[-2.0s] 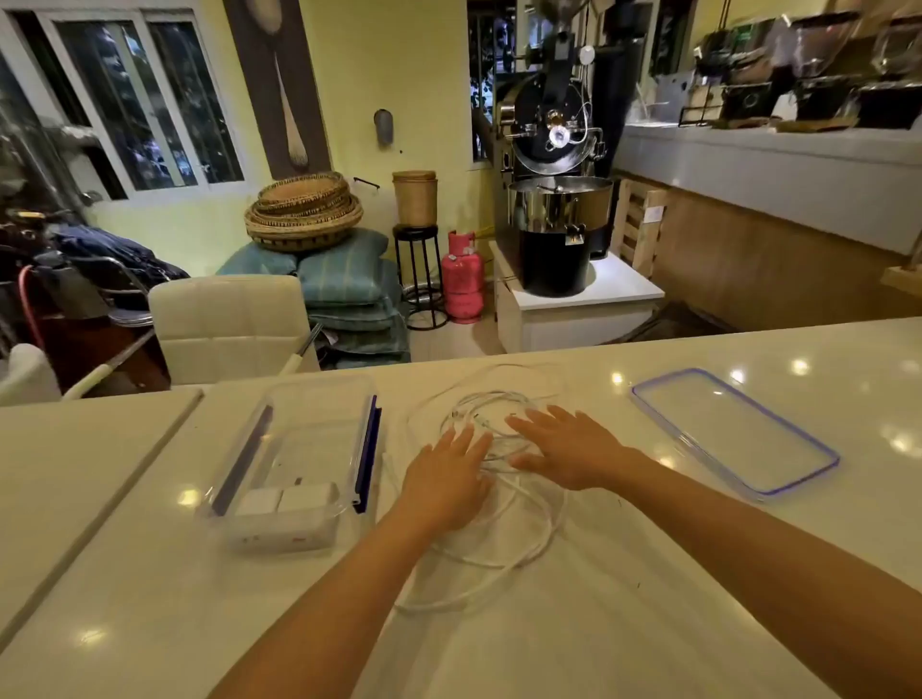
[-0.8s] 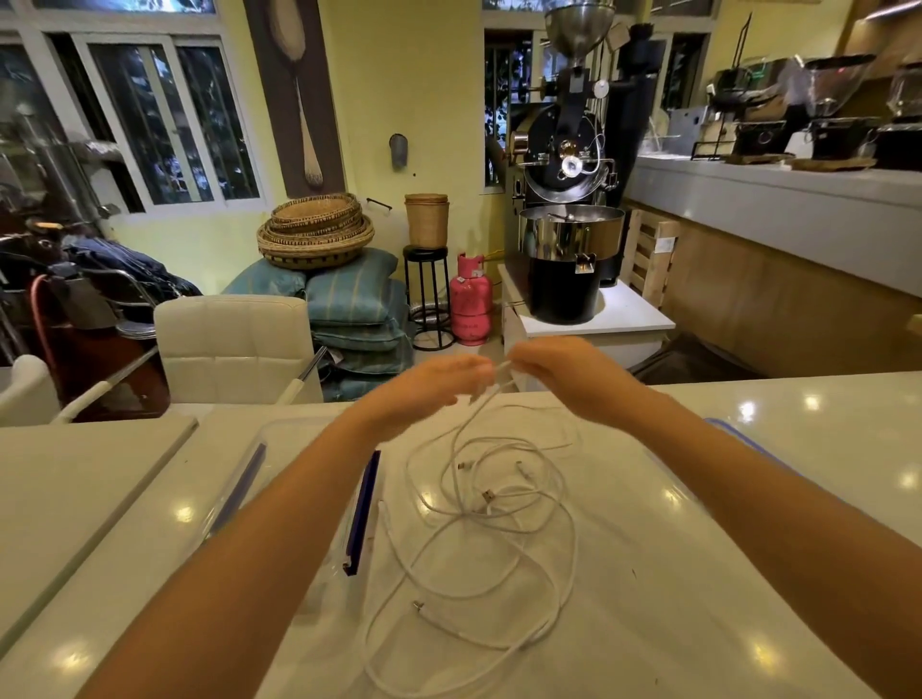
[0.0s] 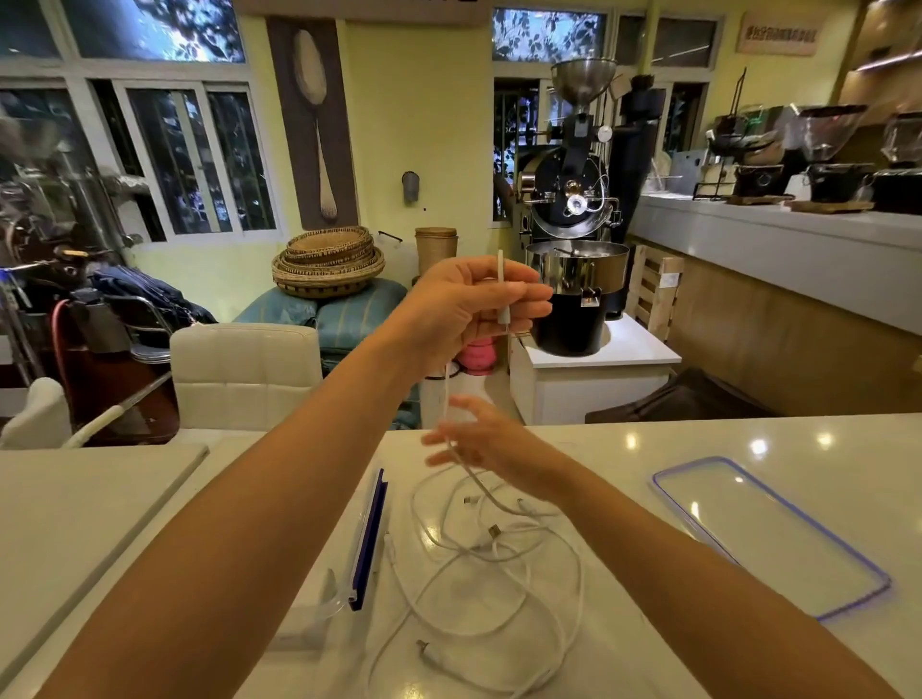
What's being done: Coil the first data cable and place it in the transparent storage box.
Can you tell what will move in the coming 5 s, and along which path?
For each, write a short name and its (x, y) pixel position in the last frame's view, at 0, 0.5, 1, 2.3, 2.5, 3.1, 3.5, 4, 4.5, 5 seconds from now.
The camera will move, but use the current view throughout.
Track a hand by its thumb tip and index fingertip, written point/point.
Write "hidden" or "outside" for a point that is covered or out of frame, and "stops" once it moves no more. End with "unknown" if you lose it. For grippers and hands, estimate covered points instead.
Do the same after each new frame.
white data cable: (464, 447) (471, 437) (522, 384) (516, 432) (487, 454) (470, 425) (476, 375) (483, 360) (431, 363) (450, 380)
left hand: (521, 286)/(540, 276) (423, 299)/(438, 291) (468, 354)/(479, 363) (528, 373)/(540, 340) (508, 347)/(520, 324) (446, 373)/(450, 379) (468, 384)/(482, 418) (502, 355)/(518, 374) (455, 336)/(453, 350) (445, 378)/(454, 406)
right hand: (429, 422)/(434, 399) (495, 436)/(490, 447) (522, 287)/(544, 276) (497, 358)/(495, 361) (445, 396)/(441, 420) (459, 423)/(470, 425) (477, 325)/(487, 327) (447, 346)/(450, 375) (407, 446)/(384, 465) (466, 339)/(475, 346)

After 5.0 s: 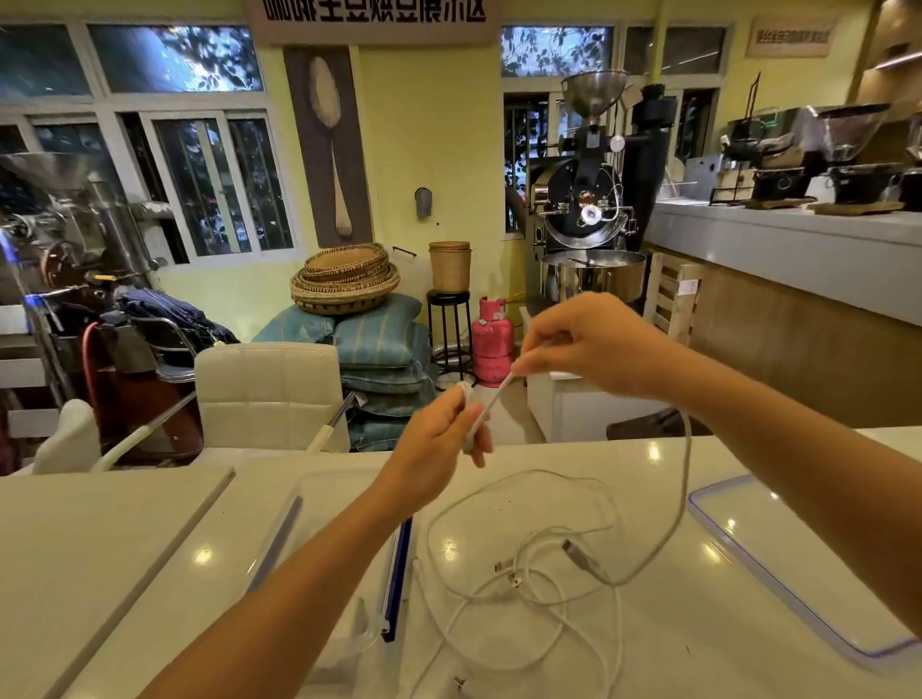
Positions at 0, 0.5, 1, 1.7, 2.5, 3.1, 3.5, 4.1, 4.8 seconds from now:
white data cable: (483, 404) (518, 390) (459, 359) (474, 383) (503, 392) (445, 359) (459, 379) (505, 419) (491, 403)
left hand: (476, 401)/(486, 429) (527, 372)/(543, 406) (477, 342)/(486, 346) (474, 372)/(491, 404) (517, 384)/(532, 409) (455, 335)/(466, 350) (467, 380)/(469, 405) (518, 418)/(524, 436) (496, 379)/(509, 405)
right hand: (499, 363)/(509, 370) (507, 332)/(517, 353) (450, 426)/(438, 438) (523, 327)/(507, 337) (476, 357)/(478, 373) (448, 475)/(444, 445) (492, 388)/(468, 399) (518, 341)/(511, 348) (483, 387)/(474, 394)

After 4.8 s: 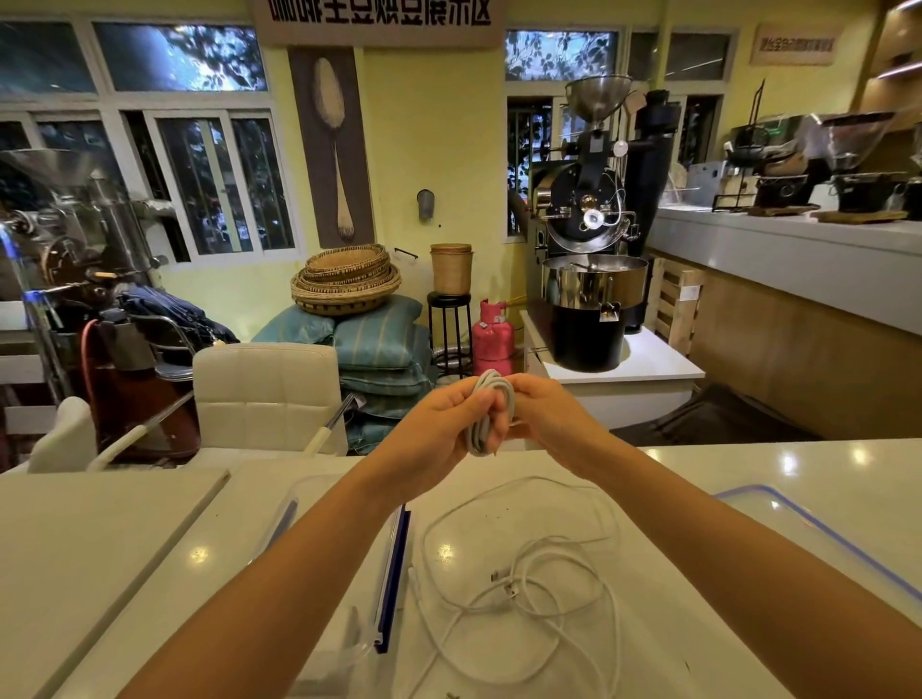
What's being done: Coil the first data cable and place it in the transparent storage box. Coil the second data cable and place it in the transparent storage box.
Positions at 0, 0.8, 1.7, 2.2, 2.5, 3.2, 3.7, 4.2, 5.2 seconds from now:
white data cable: (490, 411) (453, 409) (462, 410) (457, 415) (443, 426) (344, 469) (304, 526) (314, 527) (311, 542)
left hand: (495, 386)/(508, 413) (444, 376)/(462, 395) (458, 380)/(491, 389) (462, 394)/(473, 400) (441, 404)/(451, 404) (347, 451)/(349, 456) (316, 497)/(304, 501) (309, 513)/(302, 507) (345, 461)/(344, 450)
right hand: (482, 393)/(473, 401) (467, 457)/(466, 437) (468, 408)/(470, 419) (456, 416)/(465, 418) (440, 424)/(464, 418) (350, 478)/(365, 454) (325, 528)/(326, 515) (317, 545)/(328, 532) (371, 471)/(368, 451)

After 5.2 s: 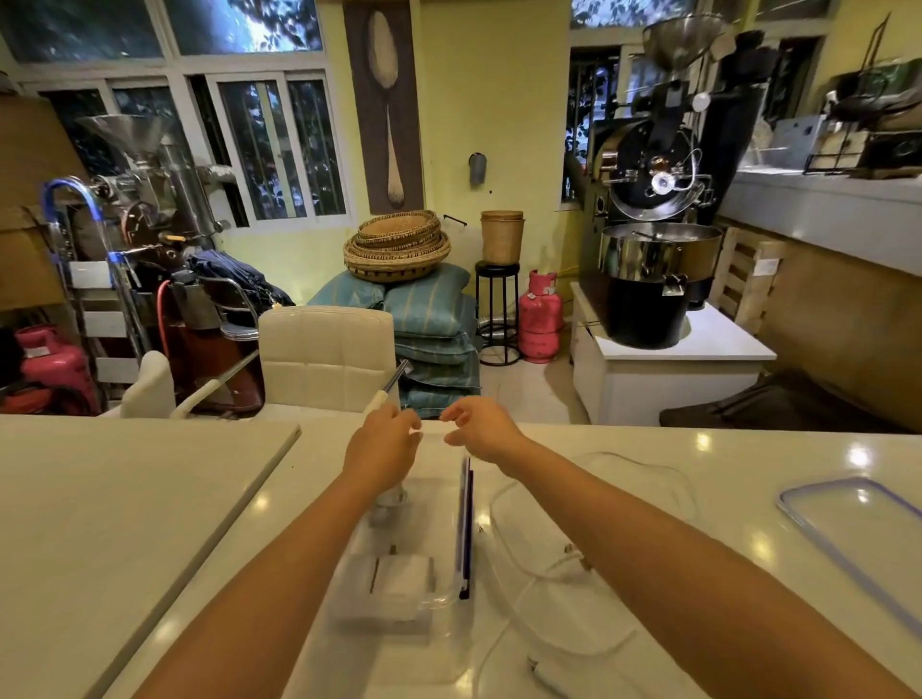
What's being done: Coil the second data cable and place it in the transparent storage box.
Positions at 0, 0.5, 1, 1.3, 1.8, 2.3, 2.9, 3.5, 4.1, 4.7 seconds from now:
thin white data cable: (594, 512) (594, 512) (594, 512) (606, 511) (608, 491) (608, 451) (613, 400) (639, 414) (631, 412) (613, 417)
left hand: (419, 424)/(416, 413) (560, 473)/(554, 455) (577, 533)/(571, 523) (573, 531)/(575, 525) (554, 493)/(560, 495) (593, 400)/(589, 411) (555, 353)/(570, 370) (613, 320)/(647, 358) (684, 288)/(702, 279) (554, 275)/(569, 273)
right hand: (446, 436)/(441, 416) (591, 437)/(584, 410) (639, 512)/(625, 486) (668, 507)/(641, 493) (652, 477)/(647, 481) (636, 388)/(627, 385) (659, 320)/(646, 331) (655, 296)/(634, 296) (622, 306)/(606, 306) (602, 393)/(575, 392)

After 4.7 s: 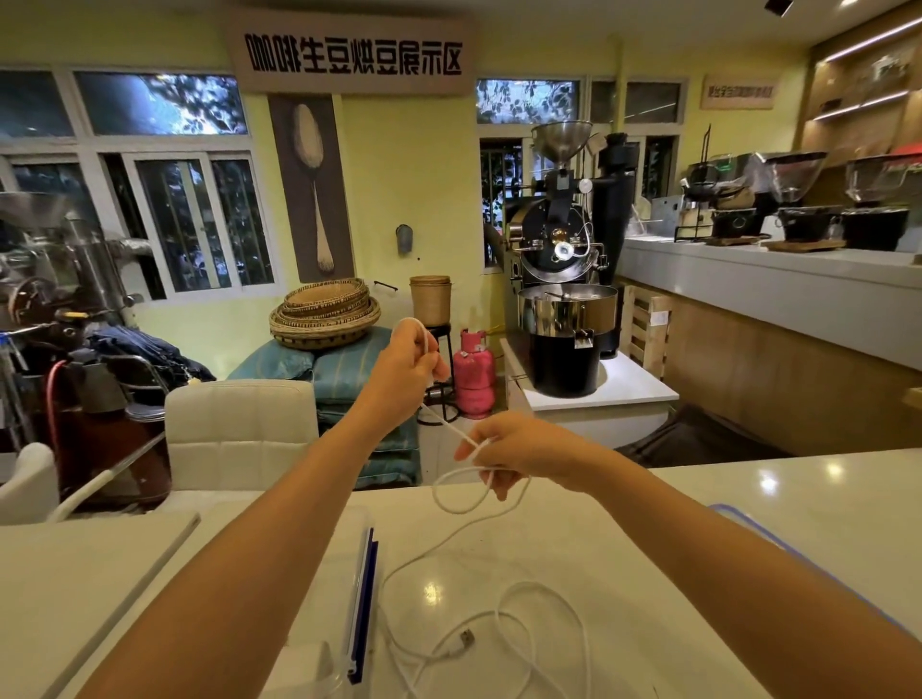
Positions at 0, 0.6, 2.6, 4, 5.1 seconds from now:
thin white data cable: (475, 476) (493, 407) (458, 409) (464, 431) (415, 391)
left hand: (427, 349)/(433, 349) (467, 418)/(475, 443) (468, 357)/(486, 364) (467, 414)/(491, 441) (426, 354)/(439, 373)
right hand: (470, 454)/(450, 455) (489, 347)/(504, 353) (434, 402)/(424, 441) (454, 351)/(473, 346) (417, 449)/(404, 460)

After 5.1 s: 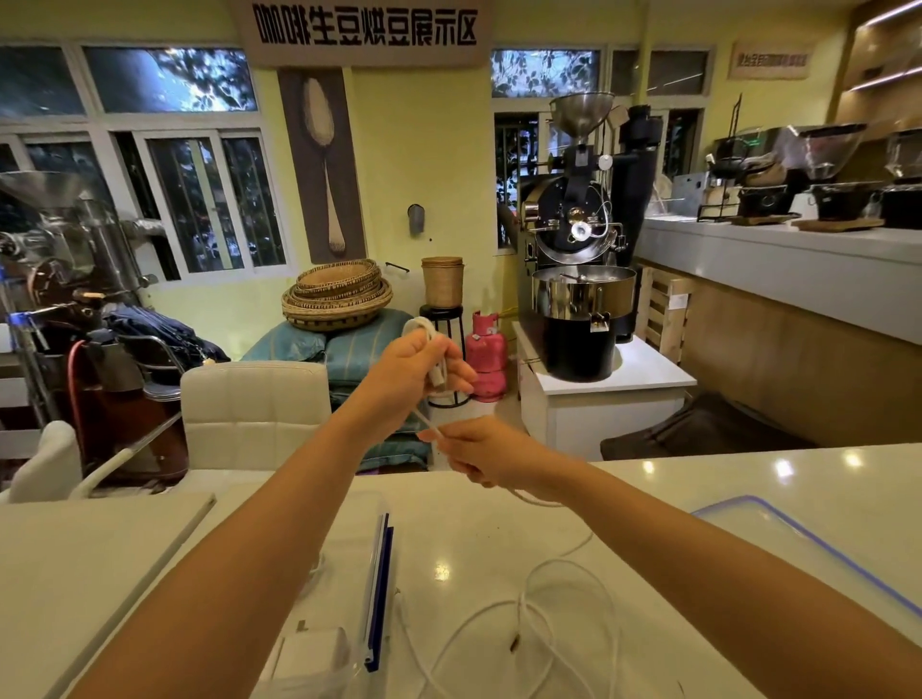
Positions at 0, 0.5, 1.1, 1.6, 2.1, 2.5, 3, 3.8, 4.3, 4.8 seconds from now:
thin white data cable: (432, 375) (418, 387) (480, 418) (488, 392) (414, 373) (417, 403) (425, 405) (479, 379) (422, 380) (409, 372)
left hand: (445, 336)/(459, 356) (416, 355)/(432, 375) (487, 396)/(506, 437) (505, 380)/(512, 412) (435, 344)/(447, 371) (429, 382)/(443, 417) (430, 375)/(445, 403) (475, 340)/(487, 382) (414, 340)/(424, 368) (394, 339)/(408, 361)
right hand: (435, 436)/(421, 447) (469, 371)/(486, 379) (463, 340)/(501, 326) (465, 326)/(478, 355) (424, 438)/(409, 463) (443, 394)/(450, 400) (469, 371)/(470, 377) (466, 351)/(463, 367) (416, 441)/(406, 438) (431, 409)/(418, 404)

